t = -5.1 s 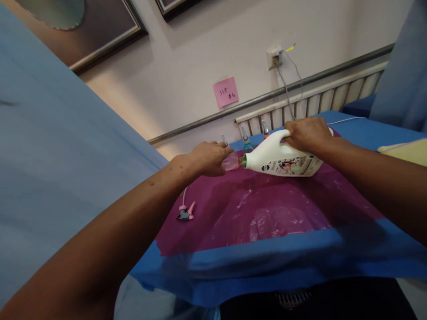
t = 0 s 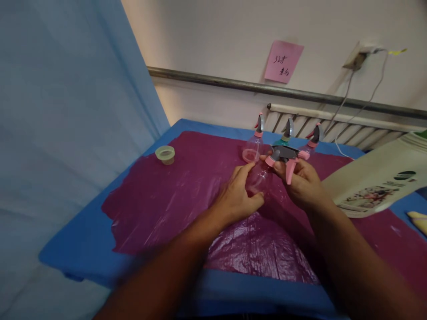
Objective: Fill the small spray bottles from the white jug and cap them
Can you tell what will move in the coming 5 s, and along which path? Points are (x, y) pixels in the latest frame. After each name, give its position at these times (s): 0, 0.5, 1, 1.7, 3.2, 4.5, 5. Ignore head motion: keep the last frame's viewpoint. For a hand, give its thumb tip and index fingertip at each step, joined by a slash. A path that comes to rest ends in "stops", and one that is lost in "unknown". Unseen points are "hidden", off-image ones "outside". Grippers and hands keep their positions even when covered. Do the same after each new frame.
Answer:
clear pink spray bottle: (258, 179) (261, 185) (262, 187) (265, 190) (263, 189) (262, 191) (262, 194)
pink and grey spray head: (286, 157) (285, 163) (286, 161) (285, 160) (279, 157) (280, 159) (273, 152)
left hand: (259, 194)/(257, 164) (260, 198)/(266, 165) (263, 199)/(270, 165) (262, 200)/(274, 162) (260, 200)/(274, 165) (259, 199)/(271, 162) (258, 196)/(267, 158)
right hand: (272, 168)/(267, 164) (273, 176)/(271, 170) (270, 170)/(272, 168) (283, 166)/(276, 162) (282, 171)/(267, 157) (277, 174)/(275, 154) (274, 169)/(271, 157)

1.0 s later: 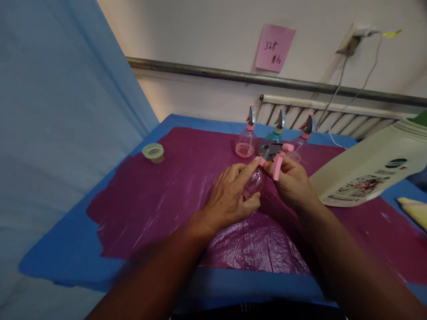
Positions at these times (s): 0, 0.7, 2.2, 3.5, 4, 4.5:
pink and grey spray head: (276, 156) (274, 154) (268, 151) (269, 153) (261, 147) (259, 148)
left hand: (256, 195)/(261, 159) (254, 196)/(264, 157) (252, 196)/(265, 160) (251, 195)/(261, 156) (249, 192)/(257, 153) (249, 191)/(255, 151)
right hand: (261, 165)/(263, 163) (273, 160)/(267, 156) (272, 165)/(258, 151) (267, 169)/(266, 148) (264, 164)/(262, 151) (260, 164)/(255, 148)

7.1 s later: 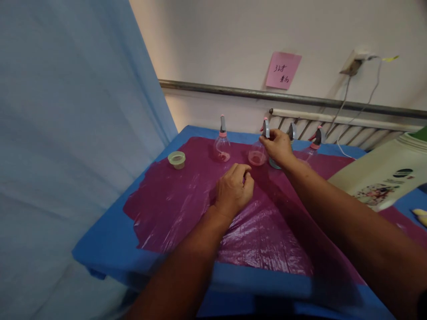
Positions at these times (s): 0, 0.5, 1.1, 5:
clear pink spray bottle: (258, 154) (276, 181) (277, 188) (270, 174)
pink and grey spray head: (266, 129) (284, 155) (282, 160) (196, 194)
left hand: (246, 176)/(251, 171) (275, 194)/(269, 167) (279, 193)/(275, 171) (267, 183)/(253, 157)
right hand: (260, 137)/(261, 134) (274, 168)/(277, 162) (280, 175)/(289, 152) unknown

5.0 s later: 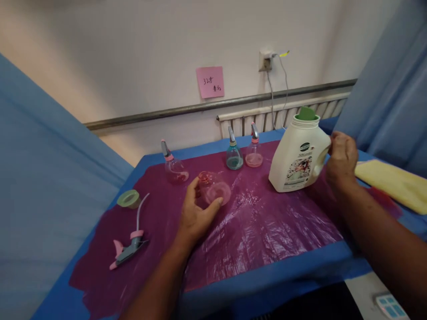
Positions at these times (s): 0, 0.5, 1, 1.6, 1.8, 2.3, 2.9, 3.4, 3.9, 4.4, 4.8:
white jug with green spout: hidden (299, 155) (320, 148) (307, 151) (282, 162) (280, 170) (278, 170) (276, 171) stops
clear pink spray bottle: (215, 190) (189, 180) (166, 182) (178, 188) (189, 188) (202, 188) (201, 182) (201, 178) (201, 175) (202, 172) (203, 171)
left hand: (219, 197)/(201, 176) (195, 182)/(176, 171) (175, 184)/(155, 173) (187, 192)/(162, 174) (201, 194)/(171, 171) (207, 196)/(190, 166) (205, 194)/(202, 160) (199, 193)/(208, 158) (193, 189)/(208, 157) (190, 184)/(206, 157) (187, 184)/(207, 157)

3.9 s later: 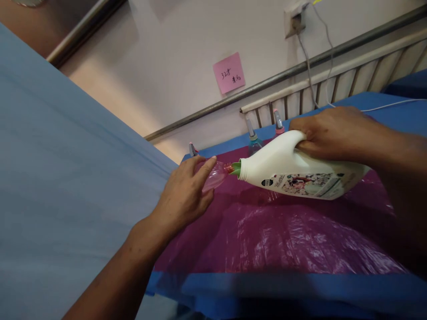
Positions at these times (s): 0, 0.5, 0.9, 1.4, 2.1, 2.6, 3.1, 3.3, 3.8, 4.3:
clear pink spray bottle: (213, 175) (216, 172) (216, 171) (217, 170) (217, 170) (217, 169) stops
left hand: (208, 187)/(218, 158) (206, 183)/(218, 157) (204, 183)/(219, 158) (202, 182)/(220, 158) (203, 180)/(220, 156) (203, 178)/(221, 155) (203, 177)/(222, 155) (202, 176)/(223, 156) (202, 174)/(225, 154) (204, 169)/(227, 154)

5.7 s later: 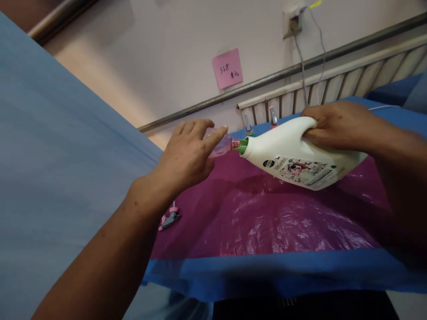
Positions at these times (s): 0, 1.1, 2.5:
white jug with green spout: (300, 156) (351, 137) (367, 143)
clear pink spray bottle: (220, 144) (250, 175) (239, 191)
left hand: (209, 156)/(227, 130) (246, 185)/(236, 164) (230, 143)/(232, 142)
right hand: (303, 135)/(307, 133) (355, 132)/(364, 126) unknown

